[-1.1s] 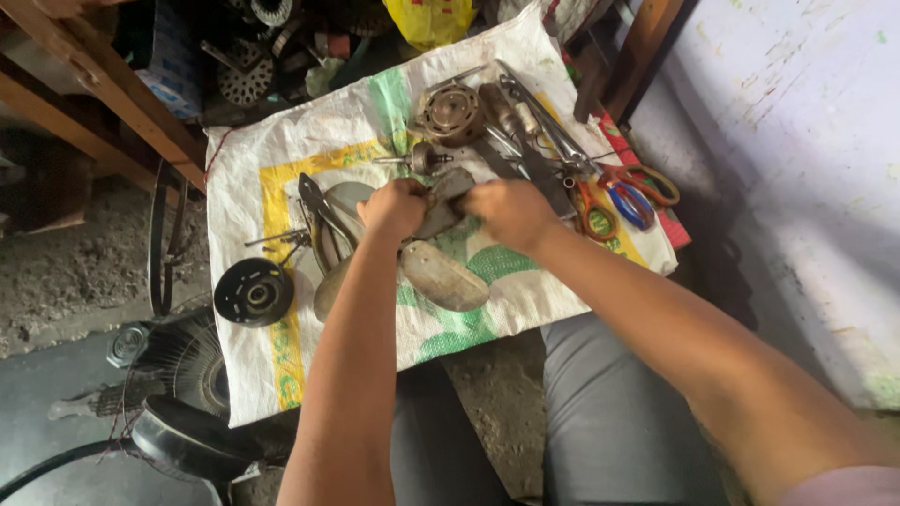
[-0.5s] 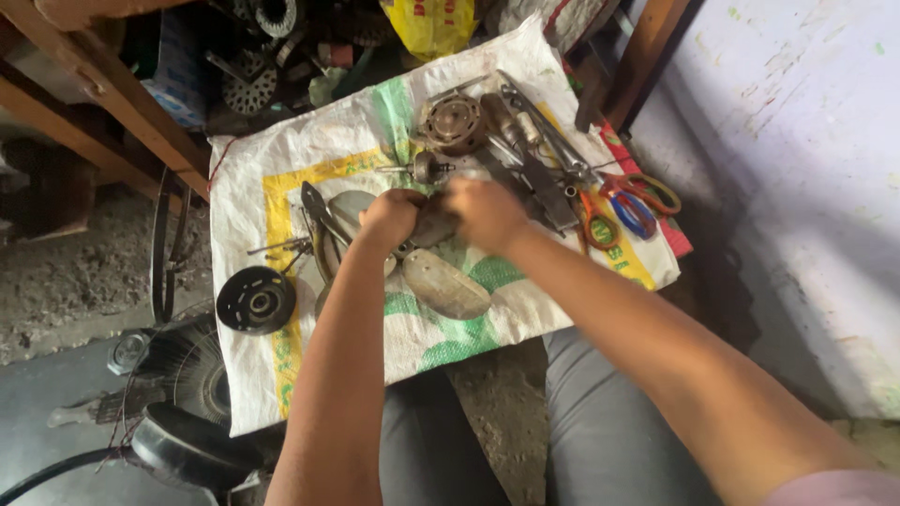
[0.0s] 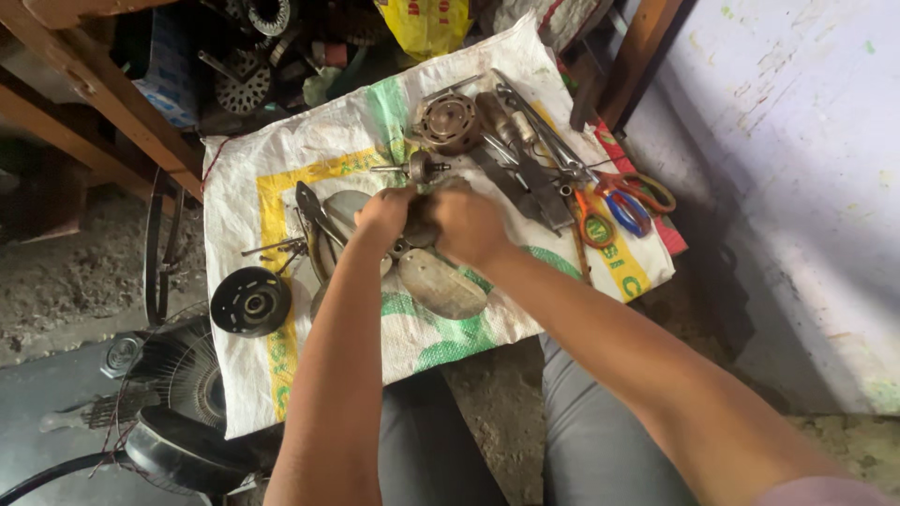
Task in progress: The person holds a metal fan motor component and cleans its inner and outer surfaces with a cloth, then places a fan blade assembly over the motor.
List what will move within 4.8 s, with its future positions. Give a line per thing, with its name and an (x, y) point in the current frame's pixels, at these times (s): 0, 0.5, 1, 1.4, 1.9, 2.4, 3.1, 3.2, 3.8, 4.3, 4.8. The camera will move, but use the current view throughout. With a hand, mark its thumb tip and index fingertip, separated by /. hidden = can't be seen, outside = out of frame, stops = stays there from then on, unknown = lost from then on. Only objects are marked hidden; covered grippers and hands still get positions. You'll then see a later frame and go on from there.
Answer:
small dark dirty cloth: (422, 214) (426, 204) (428, 209) (432, 198) (417, 195) (429, 206) (431, 189) (424, 197) (434, 193) (426, 192) (418, 214)
left hand: (412, 191)/(418, 186) (391, 163)/(408, 193) (400, 159)/(397, 185) (395, 157)/(384, 165) (428, 199)/(408, 176) (420, 218)/(423, 208) (417, 197)/(417, 191) (409, 216)/(407, 209) (424, 204)/(417, 190) (416, 208)/(411, 201) (413, 227)/(400, 219)
right hand: (450, 222)/(439, 220) (451, 221)/(439, 208) (433, 215)/(430, 196) (438, 208)/(431, 177) (458, 222)/(433, 207) (461, 211)/(439, 202) (463, 200)/(448, 172) stops

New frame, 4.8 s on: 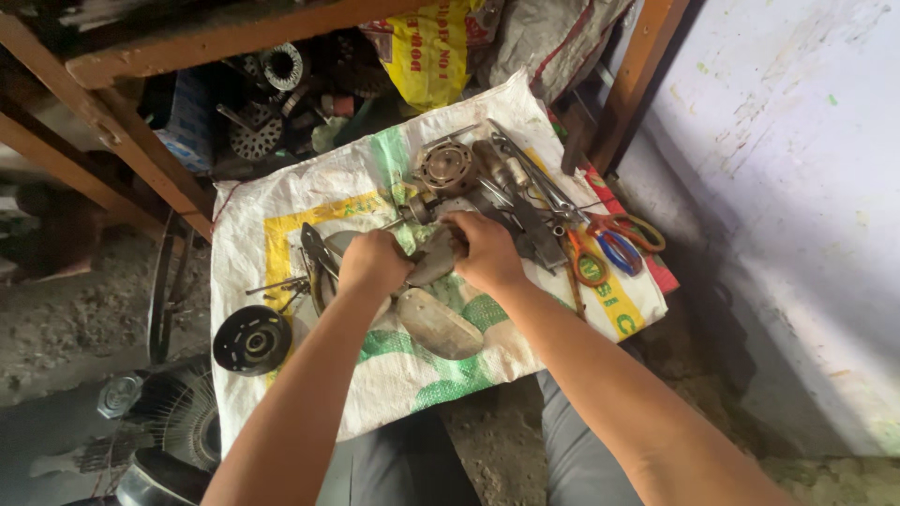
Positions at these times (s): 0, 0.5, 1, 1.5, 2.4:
small dark dirty cloth: (415, 254) (430, 222) (427, 232) (415, 264) (417, 261)
left hand: (410, 267)/(398, 259) (432, 233)/(421, 224) (427, 254)/(408, 242) (421, 270)/(391, 259) (419, 267)/(391, 258)

